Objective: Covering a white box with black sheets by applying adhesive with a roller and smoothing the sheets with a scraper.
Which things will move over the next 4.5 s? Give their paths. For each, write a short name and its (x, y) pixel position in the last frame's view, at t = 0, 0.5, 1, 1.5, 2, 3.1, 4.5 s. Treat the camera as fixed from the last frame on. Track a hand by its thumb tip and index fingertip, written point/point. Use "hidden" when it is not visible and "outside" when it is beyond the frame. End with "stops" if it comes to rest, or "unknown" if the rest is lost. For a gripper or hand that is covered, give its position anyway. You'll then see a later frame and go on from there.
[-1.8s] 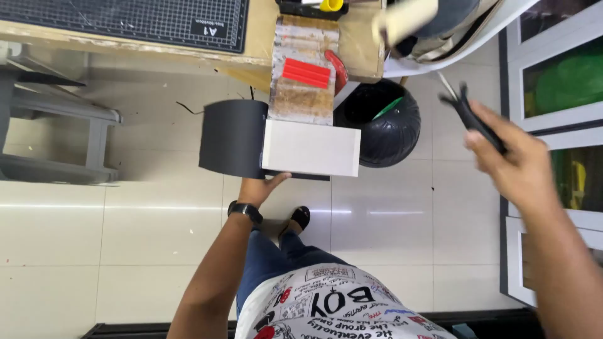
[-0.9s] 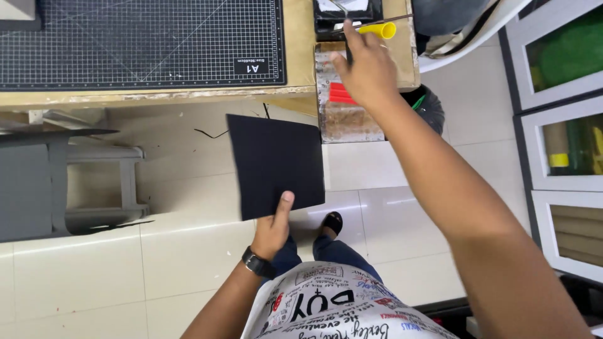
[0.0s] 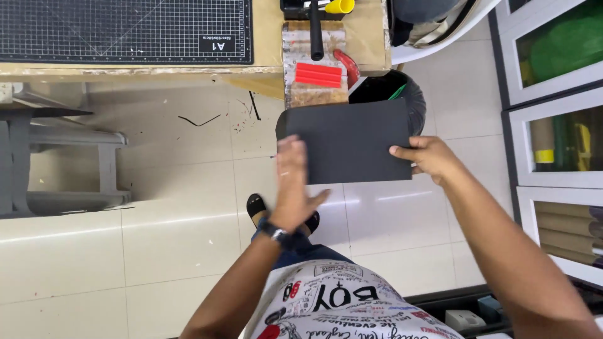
red plastic scraper: (318, 75) (318, 75) (318, 75) (318, 75) (318, 75) (347, 77) (285, 123)
white box wrapped in black sheet: (345, 143) (343, 143) (341, 143) (338, 144) (338, 145) (328, 147) (331, 145)
left hand: (328, 188)/(299, 140) (302, 178)/(281, 140) (313, 188)/(285, 139) (288, 151)/(285, 144) (292, 151)/(289, 146) (323, 164)/(342, 142) (273, 137)/(284, 126)
right hand: (391, 151)/(395, 144) (382, 146)/(383, 146) (383, 148)/(394, 151) (382, 149)/(393, 151) (376, 150)/(387, 152) (345, 85)/(352, 70) (292, 122)/(293, 121)

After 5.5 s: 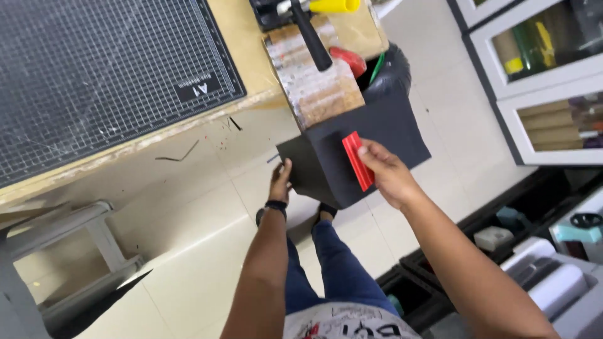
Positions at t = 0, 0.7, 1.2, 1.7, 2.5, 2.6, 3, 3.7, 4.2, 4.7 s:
red plastic scraper: (358, 161) (407, 141) (467, 143) (421, 132) (393, 130) (392, 121) (404, 150) (386, 147) (395, 165) (405, 148)
white box wrapped in black sheet: (353, 151) (337, 165) (353, 166) (348, 163) (347, 159) (349, 159) (332, 166) (327, 166) stops
left hand: (289, 157)/(280, 163) (309, 176)/(259, 155) (392, 211)/(387, 164) (385, 193)/(378, 140) (381, 178)/(380, 140) (383, 177)/(381, 140) (366, 186)/(360, 149) (371, 181)/(369, 149) (370, 181)/(370, 149) (380, 140)/(382, 134)
right hand: (362, 149)/(352, 142) (407, 137)/(408, 135) (499, 136)/(466, 137) (433, 136)/(424, 127) (401, 132)/(399, 125) (398, 125)/(396, 117) (403, 154)/(401, 150) (396, 148)/(392, 144) (405, 164)/(401, 162) (404, 150)/(403, 142)

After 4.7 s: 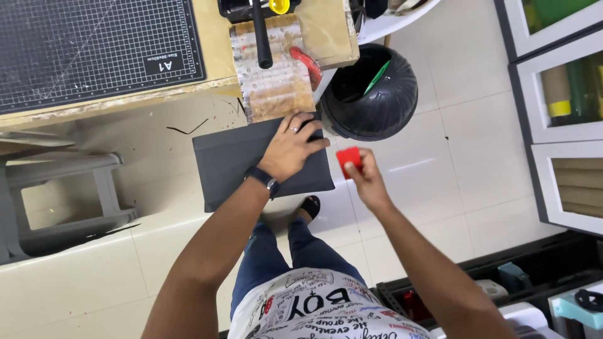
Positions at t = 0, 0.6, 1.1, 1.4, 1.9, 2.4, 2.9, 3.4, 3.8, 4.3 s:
red plastic scraper: (350, 161) (339, 159) (329, 169) (315, 125) (335, 120) (298, 192) (273, 175) (257, 148) (245, 149) (257, 204)
white box wrapped in black sheet: (263, 164) (263, 162) (261, 163) (261, 162) (259, 163) (281, 156) (304, 152) stops
left hand: (321, 147)/(327, 142) (331, 133)/(323, 133) (304, 148)/(307, 122) (306, 188)/(300, 150) (298, 196)/(284, 149) (225, 167)/(213, 159) (252, 159)/(250, 147) (260, 143)/(247, 138) stops
right hand: (349, 162)/(351, 155) (336, 164)/(336, 159) (340, 174)/(332, 160) (324, 129)/(314, 118) (332, 123)/(340, 100) (291, 201)/(293, 164) (270, 179)/(267, 161) (259, 151)/(262, 144) (246, 153)/(251, 146) (262, 205)/(266, 201)

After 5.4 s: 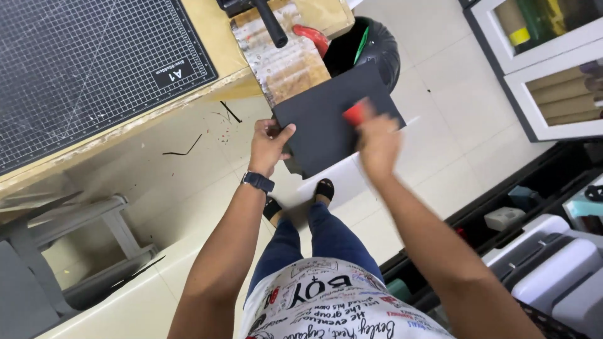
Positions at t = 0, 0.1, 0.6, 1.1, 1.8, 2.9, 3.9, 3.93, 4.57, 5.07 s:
red plastic scraper: (355, 114) (381, 104) (310, 152) (320, 138) (279, 119) (281, 124) (302, 153) (294, 145) (300, 147) (304, 143)
left hand: (295, 123)/(276, 122) (297, 122)/(276, 122) (298, 119)/(276, 120) (298, 114)/(275, 119) (261, 110)/(274, 122) (259, 116)/(276, 120) (263, 117)/(276, 120) (263, 117)/(275, 121) (294, 126)/(273, 119) (289, 123)/(271, 121)
right hand: (369, 126)/(365, 119) (382, 118)/(393, 94) (319, 171)/(315, 142) (330, 154)/(327, 131) (291, 138)/(286, 109) (297, 124)/(284, 118) (316, 147)/(303, 148) (310, 139)/(297, 139) (319, 159)/(318, 135) (326, 152)/(322, 136)

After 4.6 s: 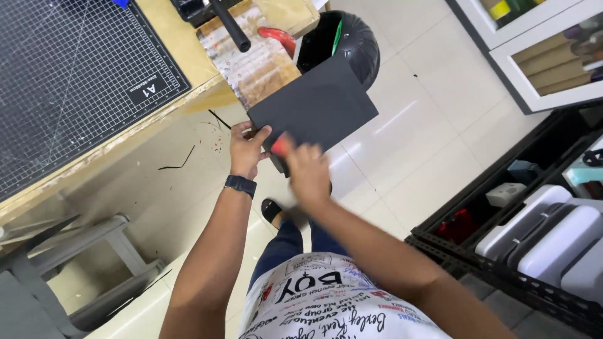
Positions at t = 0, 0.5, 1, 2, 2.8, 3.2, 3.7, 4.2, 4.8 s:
red plastic scraper: (280, 146) (283, 142) (321, 80) hidden hidden (381, 112) (326, 110) (333, 122) (343, 134)
white box wrapped in black sheet: (312, 113) (308, 112) (309, 114) (289, 126) (284, 133) (286, 133) (286, 138) (285, 134) (287, 132)
left hand: (271, 125)/(252, 122) (267, 124)/(251, 124) (251, 117)/(250, 125) (310, 111)/(332, 103) (323, 107)/(326, 107) (316, 101)/(322, 105) (328, 98)/(322, 100) (328, 96)/(320, 101) (329, 92)/(320, 98)
right hand: (300, 155)/(296, 132) (306, 148)/(301, 132) (327, 99)/(327, 77) (536, 208)/(549, 221) (429, 201)/(415, 205) (372, 126)/(362, 118) (334, 109)/(331, 102) (340, 121)/(337, 116) (346, 129)/(346, 125)

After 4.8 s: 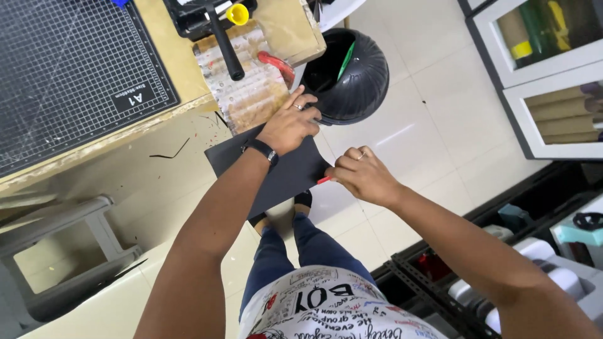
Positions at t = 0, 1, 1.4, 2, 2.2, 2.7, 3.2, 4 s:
red plastic scraper: (324, 180) (283, 124) (275, 129) (313, 153) (312, 165) (314, 181) (294, 142) (298, 181)
white box wrapped in black sheet: (269, 162) (270, 161) (271, 162) (273, 176) (277, 178) (278, 180) (277, 176) (291, 176)
left hand: (319, 129)/(309, 133) (292, 193)/(287, 159) (288, 193)/(285, 162) (295, 206)/(282, 166) (295, 211)/(286, 173) (294, 209)/(285, 173) (294, 207)/(284, 172) (293, 215)/(226, 186)
right hand: (327, 176)/(328, 170) (287, 126)/(288, 119) (279, 131)/(279, 123) (309, 151)/(308, 144) (318, 167)/(315, 160) (319, 175)/(317, 168) (300, 146)/(298, 138) (304, 177)/(299, 169)

